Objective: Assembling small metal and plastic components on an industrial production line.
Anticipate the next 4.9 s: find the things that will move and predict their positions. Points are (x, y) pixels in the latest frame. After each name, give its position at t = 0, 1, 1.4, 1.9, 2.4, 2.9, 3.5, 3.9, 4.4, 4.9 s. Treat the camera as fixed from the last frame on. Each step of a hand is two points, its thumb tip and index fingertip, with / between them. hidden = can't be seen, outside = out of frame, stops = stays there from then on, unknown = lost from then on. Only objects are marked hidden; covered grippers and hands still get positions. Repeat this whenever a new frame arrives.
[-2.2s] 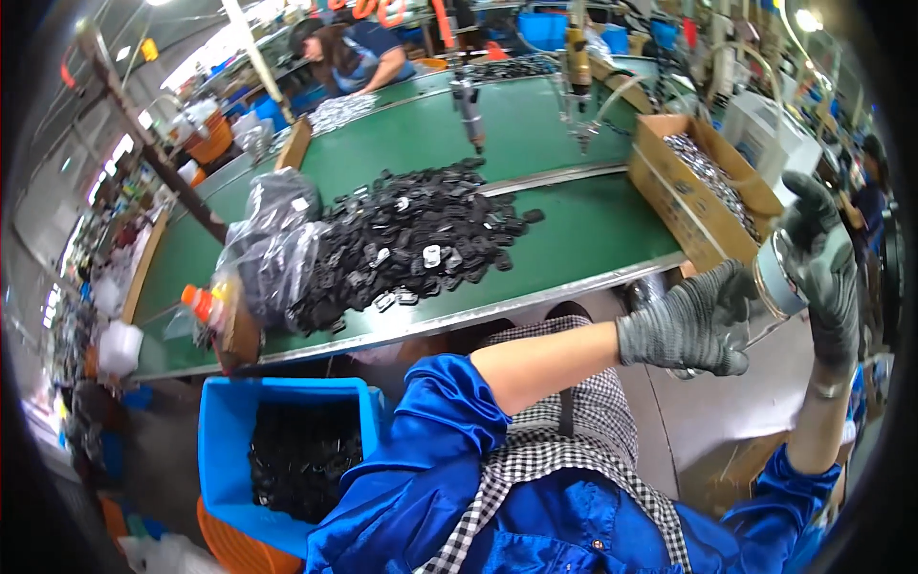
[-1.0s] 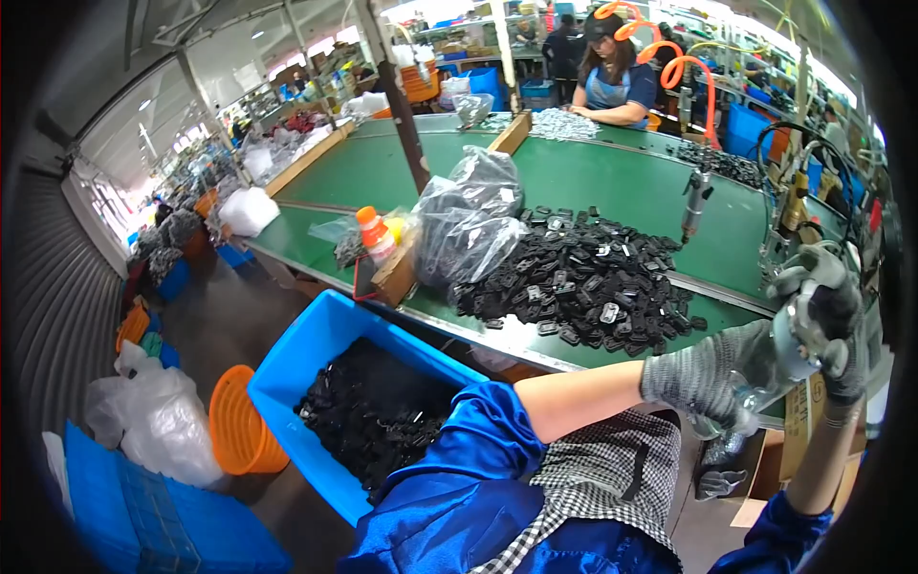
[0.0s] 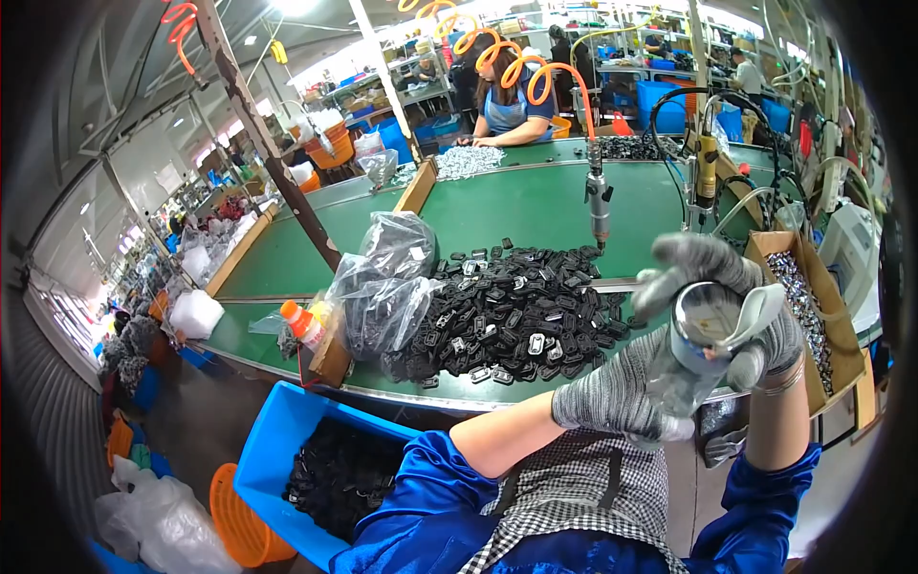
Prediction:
clear water bottle with grey lid and strap: (694, 352) (363, 206) (261, 224) (302, 256) (321, 271) (331, 282) stops
left hand: (683, 415)/(709, 333) (415, 227)/(382, 210) (288, 225)/(254, 228) (329, 265)/(294, 260) (344, 282)/(319, 274) (349, 289)/(333, 286) (346, 299)/(336, 294) (333, 271)/(323, 280) (338, 274)/(323, 278) (343, 281)/(330, 282)
right hand: (708, 373)/(669, 254) (642, 337)/(646, 296) (636, 385)/(640, 370) (642, 393)/(645, 385) (641, 393)/(645, 382) (642, 392)/(644, 383) (634, 393)/(635, 385) stops

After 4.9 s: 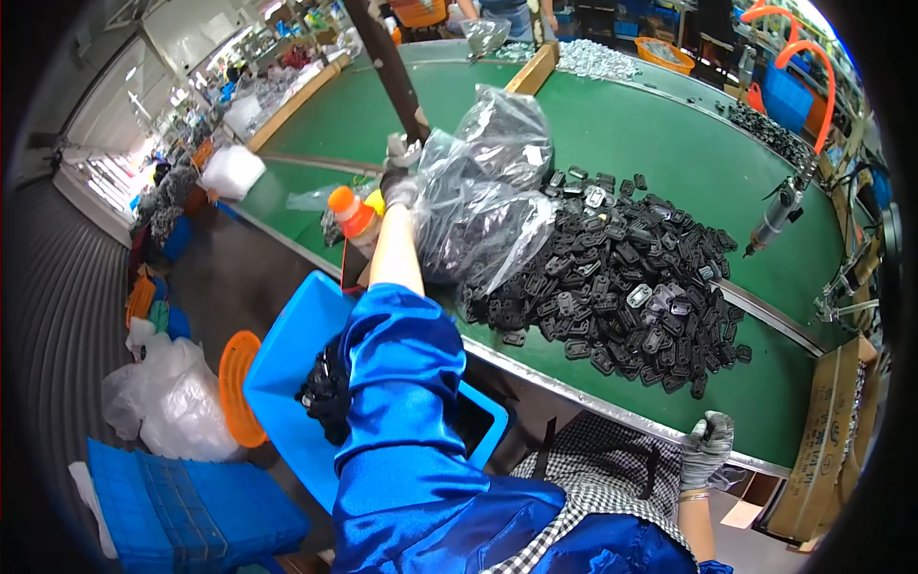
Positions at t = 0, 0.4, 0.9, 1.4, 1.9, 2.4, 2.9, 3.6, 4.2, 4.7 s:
clear water bottle with grey lid and strap: (403, 158) (413, 155) (405, 155) (402, 158) (458, 169) hidden hidden hidden hidden hidden
left hand: (427, 159)/(407, 155) (434, 166)/(414, 166) (420, 167)/(406, 163) (422, 166)/(408, 159) (473, 169)/(428, 140) (749, 447)/(765, 435) (744, 452)/(753, 445) stops
right hand: (706, 424)/(711, 419) (711, 422)/(716, 416) (710, 421)/(713, 414) (708, 422)/(712, 415) (699, 431)/(709, 414) (784, 509)/(796, 502) unknown

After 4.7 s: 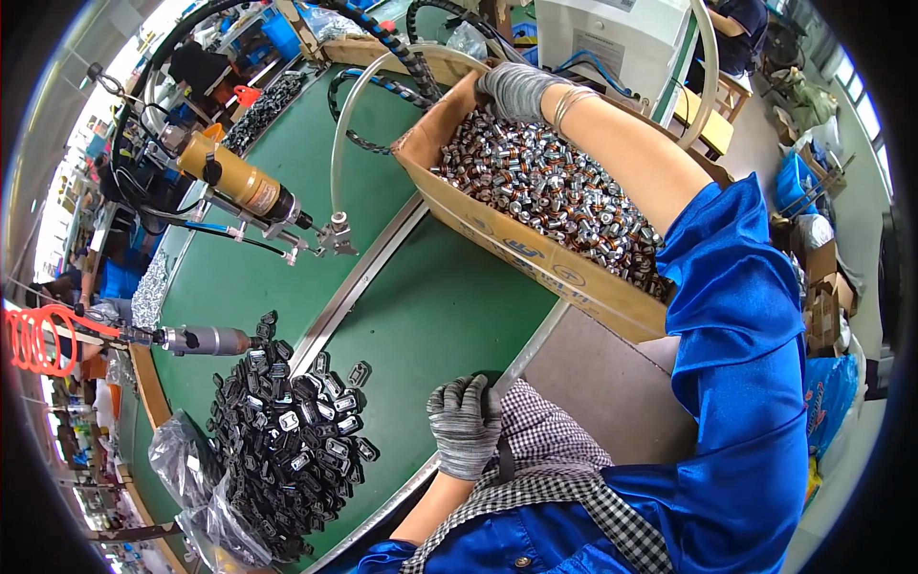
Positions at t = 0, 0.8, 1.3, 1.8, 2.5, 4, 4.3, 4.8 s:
small metal valve part: hidden (521, 364) (542, 387) (464, 341) (441, 340) (441, 343) (441, 344) (448, 325)
left hand: (488, 393)/(481, 379) (496, 385)/(499, 357) (531, 380)/(537, 353) (457, 212)/(445, 189) (504, 131)/(489, 121) (509, 132)/(491, 117) (506, 133)/(491, 115) (460, 316)/(451, 299)
right hand: (494, 107)/(497, 103) (534, 359)/(533, 349) (547, 396)/(549, 374) (465, 356)/(471, 339) (444, 351)/(447, 338) (444, 352)/(446, 340) (445, 354)/(446, 340) (453, 339)/(451, 320)

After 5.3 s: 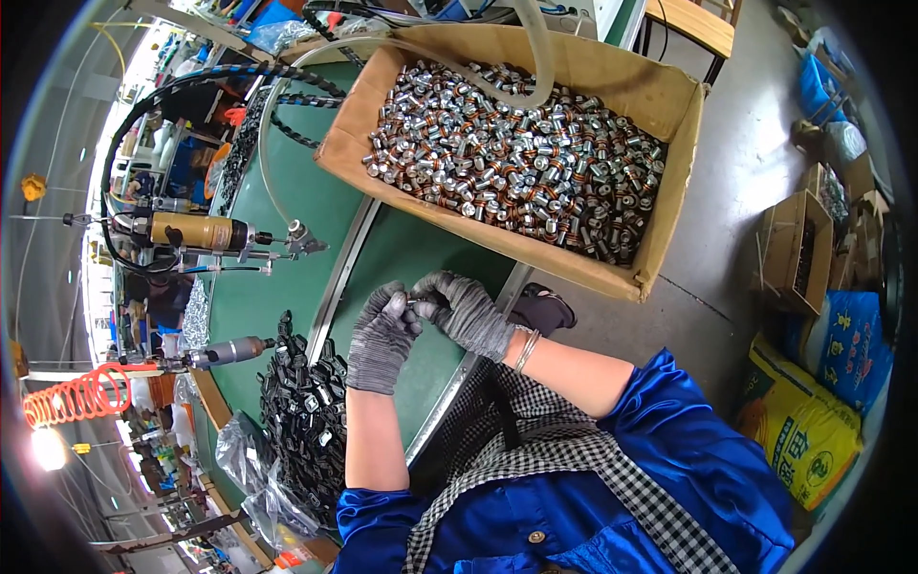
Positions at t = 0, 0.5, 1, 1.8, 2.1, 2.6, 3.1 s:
left hand: (399, 295)/(402, 289) (403, 309)/(396, 300) (349, 233)/(337, 220) (435, 149)/(421, 143) (428, 141)/(416, 134) (451, 103)/(431, 103) (448, 106)/(427, 106)

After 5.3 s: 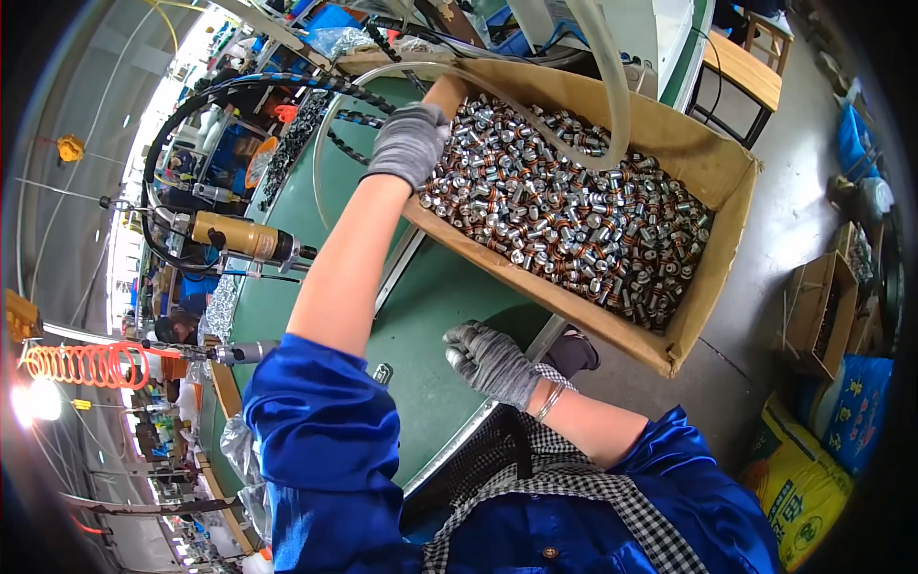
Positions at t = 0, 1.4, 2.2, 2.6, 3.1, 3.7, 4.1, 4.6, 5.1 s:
small metal valve part: hidden (459, 332) (455, 338) (453, 339) (467, 310) (461, 322) (468, 323) (460, 322) (458, 326)
left hand: (445, 136)/(439, 131) (457, 191)/(449, 177) (484, 117)/(474, 112) (469, 105)/(463, 103) (430, 334)/(434, 320) (454, 335)/(451, 325) (451, 329)/(451, 324) (460, 140)/(449, 130) (480, 131)/(478, 123)

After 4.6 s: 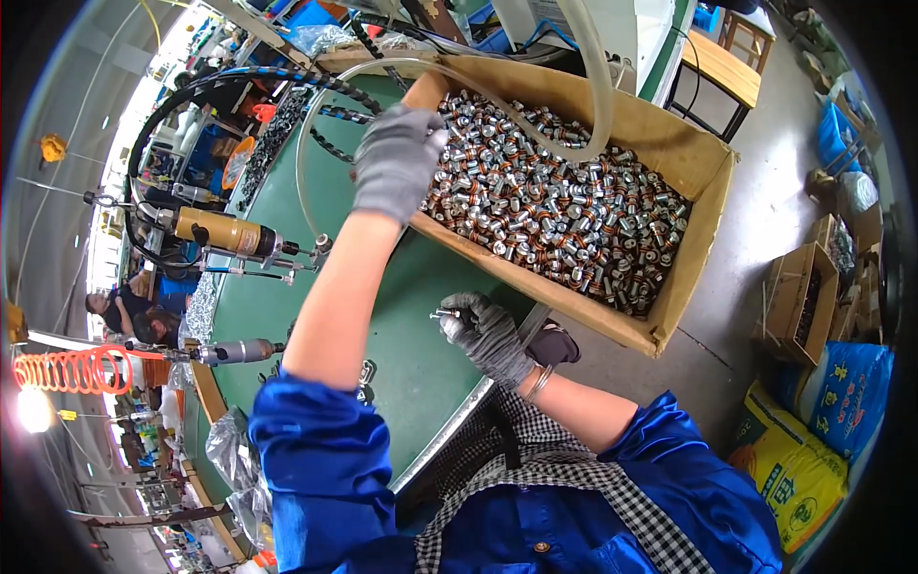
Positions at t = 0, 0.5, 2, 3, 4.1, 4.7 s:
left hand: (447, 135)/(437, 126) (466, 128)/(464, 119) (472, 136)/(467, 126) (463, 140)/(462, 132) (433, 325)/(424, 309) (423, 310)/(413, 299)

